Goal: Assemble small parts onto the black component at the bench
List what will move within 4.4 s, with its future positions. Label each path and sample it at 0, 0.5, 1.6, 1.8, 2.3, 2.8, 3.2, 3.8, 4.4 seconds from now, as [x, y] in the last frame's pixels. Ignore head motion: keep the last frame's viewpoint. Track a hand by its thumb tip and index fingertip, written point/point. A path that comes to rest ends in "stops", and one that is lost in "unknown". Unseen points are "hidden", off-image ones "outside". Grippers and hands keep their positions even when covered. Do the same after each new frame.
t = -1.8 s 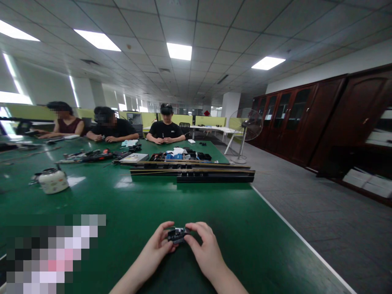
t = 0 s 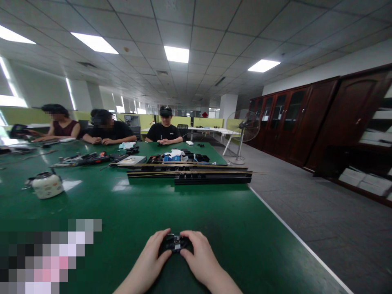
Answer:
small dark cover piece: [185, 243] [185, 244] [185, 245] [185, 244] [185, 243] [185, 243] [185, 247] [185, 245] [202, 226]
right hand: [185, 251]/[179, 237] [184, 252]/[179, 238] [184, 251]/[179, 237] [184, 251]/[179, 238] [185, 249]/[178, 238] [184, 244]/[178, 238] [181, 254]/[176, 246] [183, 250]/[178, 244] [200, 226]/[198, 217]

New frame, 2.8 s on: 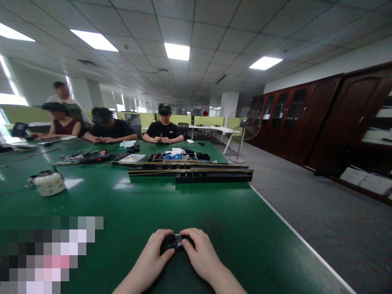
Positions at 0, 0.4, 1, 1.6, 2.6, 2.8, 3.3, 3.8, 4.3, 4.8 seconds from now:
small dark cover piece: [186, 240] [186, 244] [187, 242] [203, 224] [202, 225] [195, 231] [187, 239] stops
right hand: [185, 241]/[179, 236] [183, 251]/[177, 244] [184, 247]/[179, 241] [201, 223]/[199, 215] [200, 225]/[198, 218] [194, 232]/[191, 226] [184, 243]/[180, 233] [182, 249]/[176, 242] [181, 252]/[176, 244] [185, 250]/[178, 234]

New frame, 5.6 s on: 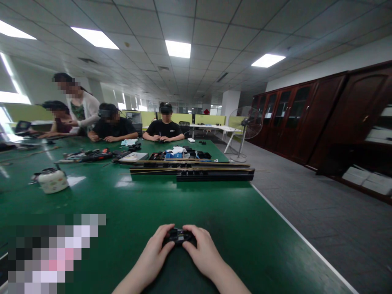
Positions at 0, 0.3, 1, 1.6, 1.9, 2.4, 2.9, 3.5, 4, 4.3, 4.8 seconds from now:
small dark cover piece: [189, 237] [188, 237] [188, 238] [188, 238] [188, 238] [188, 242] [188, 241] [196, 229] [204, 221] [206, 219] [202, 223]
right hand: [187, 244]/[183, 229] [187, 244]/[182, 229] [186, 244]/[181, 232] [187, 245]/[181, 233] [187, 246]/[180, 233] [184, 249]/[179, 241] [183, 248]/[178, 240] [195, 230]/[190, 222] [204, 222]/[201, 214] [206, 221]/[203, 212] [202, 223]/[198, 216]

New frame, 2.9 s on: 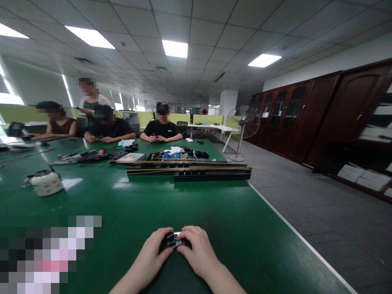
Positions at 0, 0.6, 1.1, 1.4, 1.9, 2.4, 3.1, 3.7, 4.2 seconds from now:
small dark cover piece: [184, 241] [192, 229] [201, 221] [203, 219] [198, 223] [184, 239] [184, 241] [184, 242] [184, 239]
right hand: [179, 248]/[175, 241] [192, 230]/[187, 222] [201, 222]/[197, 213] [203, 220]/[200, 212] [198, 223]/[195, 216] [179, 244]/[176, 235] [178, 248]/[174, 240] [178, 250]/[175, 242] [183, 246]/[177, 234]

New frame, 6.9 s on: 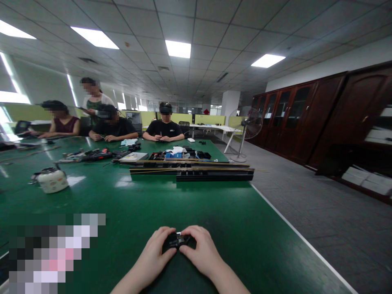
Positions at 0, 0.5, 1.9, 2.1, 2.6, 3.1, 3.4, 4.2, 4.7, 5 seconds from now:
small dark cover piece: [188, 240] [188, 241] [195, 230] [198, 227] [203, 222] [195, 232] [188, 238] [187, 241] stops
right hand: [183, 249]/[180, 237] [183, 248]/[180, 240] [195, 231]/[189, 222] [198, 228]/[194, 219] [203, 223]/[200, 213] [193, 233]/[189, 227] [183, 241]/[180, 235] [180, 245]/[178, 241] [182, 249]/[177, 240] [185, 248]/[179, 237]

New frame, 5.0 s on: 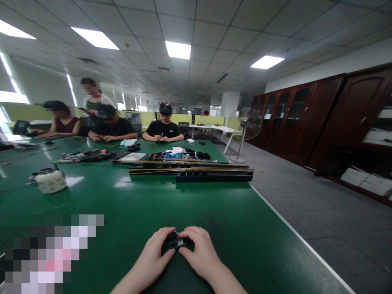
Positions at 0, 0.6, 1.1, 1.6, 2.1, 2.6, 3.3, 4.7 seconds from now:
small dark cover piece: [186, 243] [187, 239] [187, 238] [187, 237] [187, 238] [187, 237] [186, 242] [199, 226]
left hand: [170, 249]/[177, 231] [168, 247]/[175, 230] [166, 243]/[173, 228] [166, 242]/[173, 229] [166, 246]/[174, 229] [168, 240]/[173, 226] [167, 248]/[174, 231] [167, 245]/[173, 229]
right hand: [183, 249]/[178, 238] [186, 246]/[180, 232] [186, 243]/[179, 232] [185, 243]/[180, 233] [187, 244]/[180, 233] [186, 241]/[179, 233] [184, 249]/[178, 237] [198, 226]/[195, 218]

